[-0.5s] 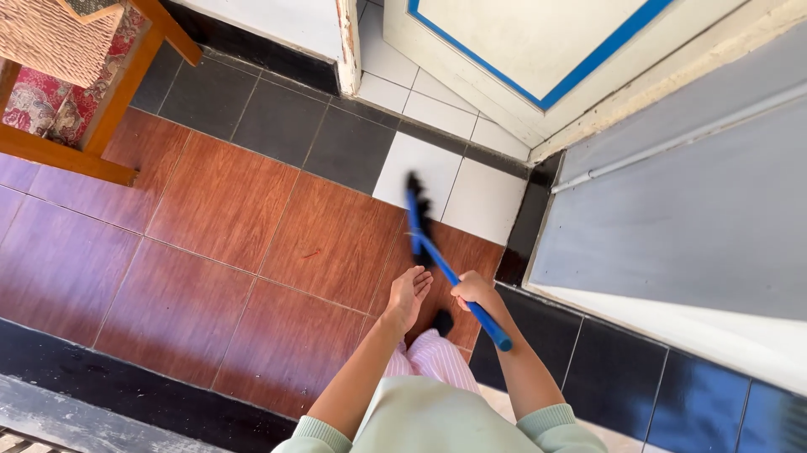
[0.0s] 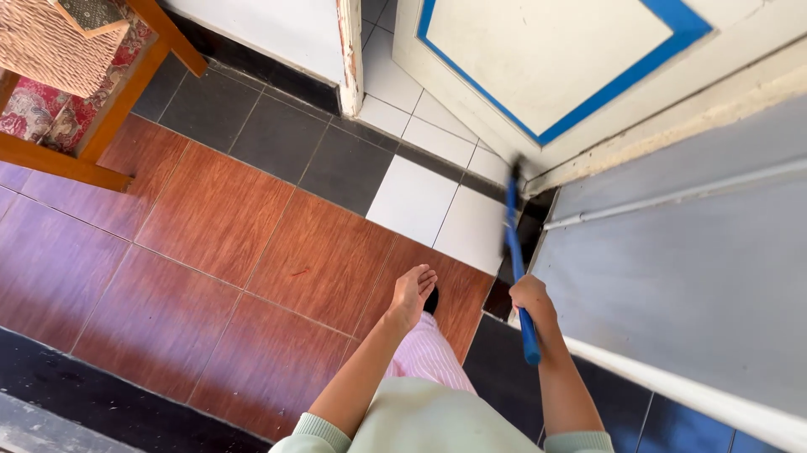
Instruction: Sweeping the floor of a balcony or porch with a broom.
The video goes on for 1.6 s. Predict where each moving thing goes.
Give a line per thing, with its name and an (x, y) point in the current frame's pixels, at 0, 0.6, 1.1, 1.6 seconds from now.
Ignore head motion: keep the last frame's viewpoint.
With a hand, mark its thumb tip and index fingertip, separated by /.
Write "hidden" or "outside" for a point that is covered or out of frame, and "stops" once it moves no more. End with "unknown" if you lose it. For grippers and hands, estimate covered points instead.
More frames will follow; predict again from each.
blue broom with black bristles: (516, 255) (405, 198) (442, 172) (355, 147)
left hand: (421, 264)/(429, 265) (423, 215)/(433, 217) (411, 193)/(417, 191) (408, 159)/(400, 132)
right hand: (512, 294)/(515, 302) (444, 231)/(449, 230) (454, 204)/(459, 209) (396, 142)/(403, 150)

